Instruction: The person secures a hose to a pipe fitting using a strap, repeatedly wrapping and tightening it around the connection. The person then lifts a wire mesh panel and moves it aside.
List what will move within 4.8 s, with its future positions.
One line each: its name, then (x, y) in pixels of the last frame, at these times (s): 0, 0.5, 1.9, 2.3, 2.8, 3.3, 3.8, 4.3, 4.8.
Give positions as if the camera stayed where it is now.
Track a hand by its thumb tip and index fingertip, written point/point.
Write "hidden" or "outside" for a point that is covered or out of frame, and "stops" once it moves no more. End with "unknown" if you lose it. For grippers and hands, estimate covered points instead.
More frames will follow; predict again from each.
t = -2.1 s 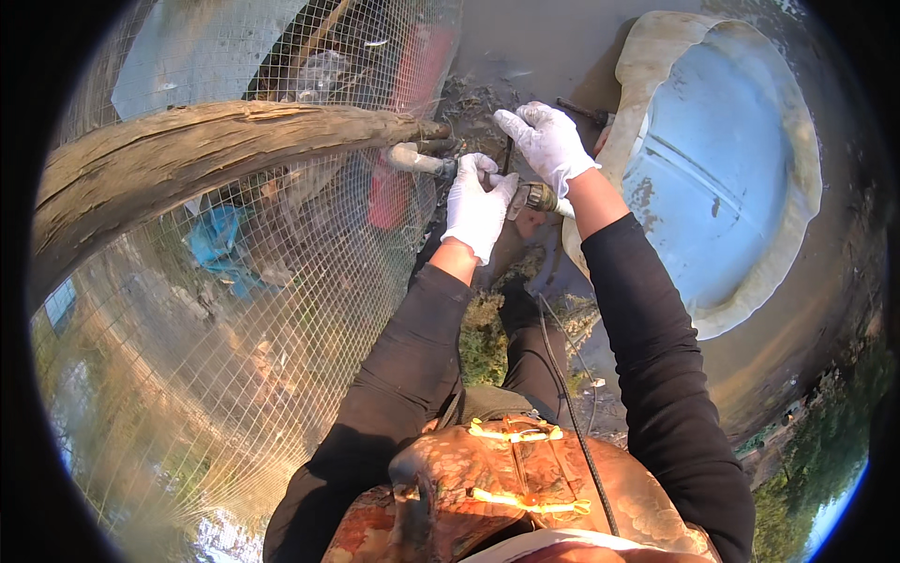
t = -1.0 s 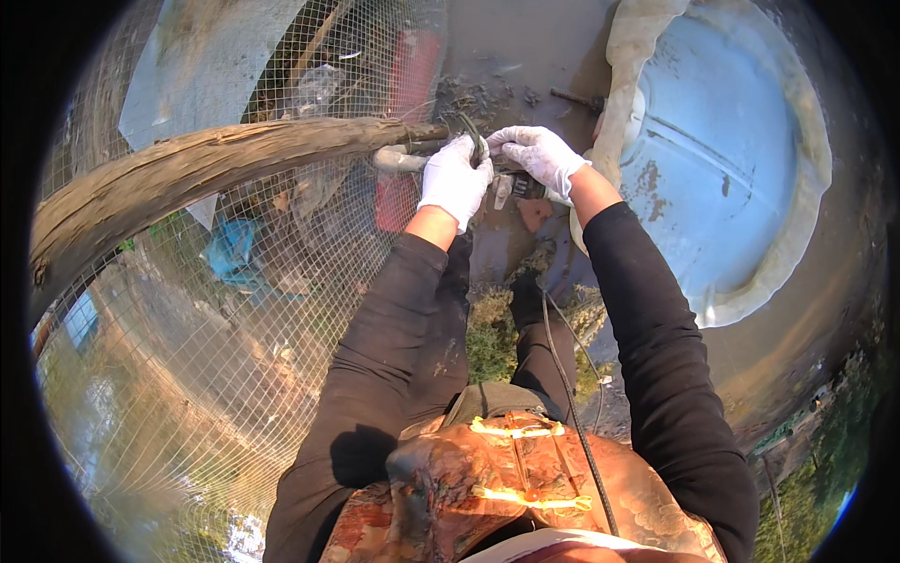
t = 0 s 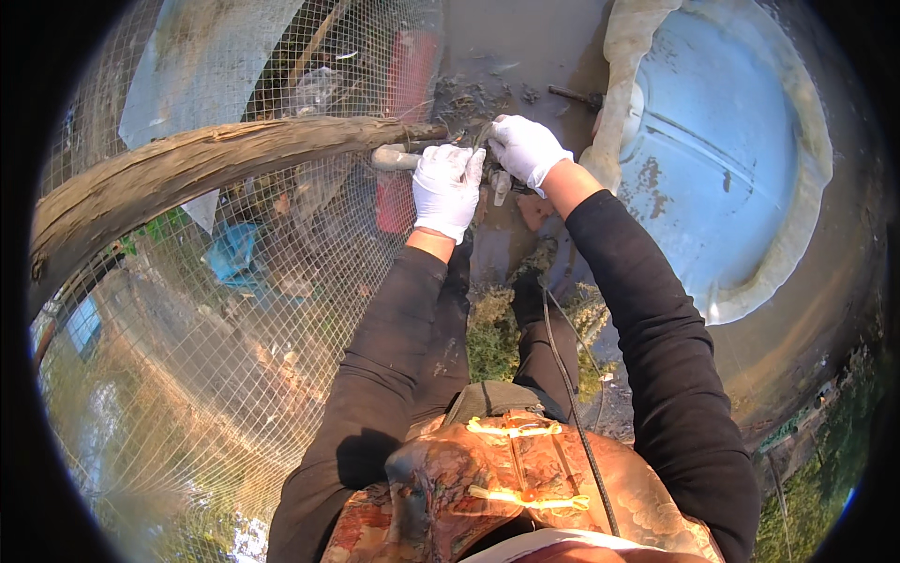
black rubber strap: (481, 141) (480, 173) (475, 162) (481, 164) (483, 164) (483, 164) (485, 167) (470, 157) (460, 170)
white hose with valve: (558, 192) (558, 192) (601, 212) (605, 209) (594, 200) (579, 189) (582, 195) (588, 202) (588, 202)
left hand: (480, 156)/(471, 159) (473, 197)/(487, 213) (462, 155)/(476, 168) (470, 143)/(485, 147) (475, 144)/(486, 149) (475, 144)/(493, 145) (474, 147)/(483, 148) (454, 164)/(458, 167) (410, 286)/(415, 272)
right hand: (495, 144)/(490, 139) (507, 144)/(496, 139) (481, 194)/(498, 189) (491, 185)/(500, 183) (506, 187)/(506, 177) (512, 201)/(507, 182) (515, 204)/(520, 181) (553, 274)/(564, 271) (569, 300)/(575, 300)

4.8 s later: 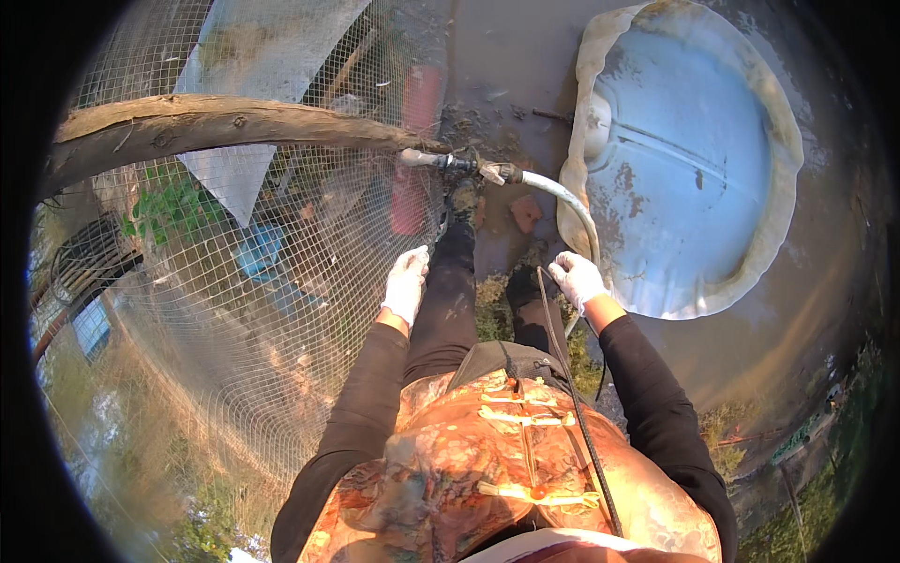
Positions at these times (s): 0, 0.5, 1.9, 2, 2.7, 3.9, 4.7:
black rubber strap: (461, 167) (475, 169) (480, 175) (479, 175) (477, 173) (439, 167) (439, 167)
left hand: (423, 252)/(427, 246) (468, 179)/(475, 145) (474, 184)/(487, 155) (474, 184)/(487, 155) (475, 182)/(483, 143) (412, 242)/(416, 237) outside
right hand: (549, 266)/(555, 267) (492, 164)/(475, 182) (486, 167)/(481, 174) (487, 166)/(482, 173) (490, 194)/(491, 202) unknown

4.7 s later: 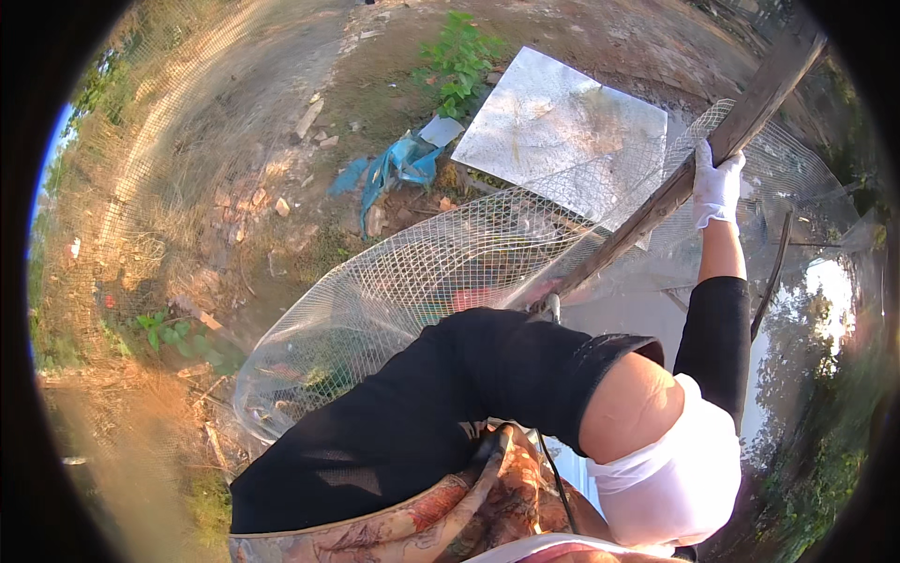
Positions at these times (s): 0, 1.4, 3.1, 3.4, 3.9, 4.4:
wire mesh panel: (450, 260) (402, 299) (395, 278) (385, 273) (345, 298) (308, 322)
left hand: (642, 514)/(653, 505) (261, 374)/(287, 381) (269, 244)/(297, 261) (269, 250)/(300, 266) unknown
right hand: (698, 138)/(725, 145) (723, 147)/(751, 156) unknown

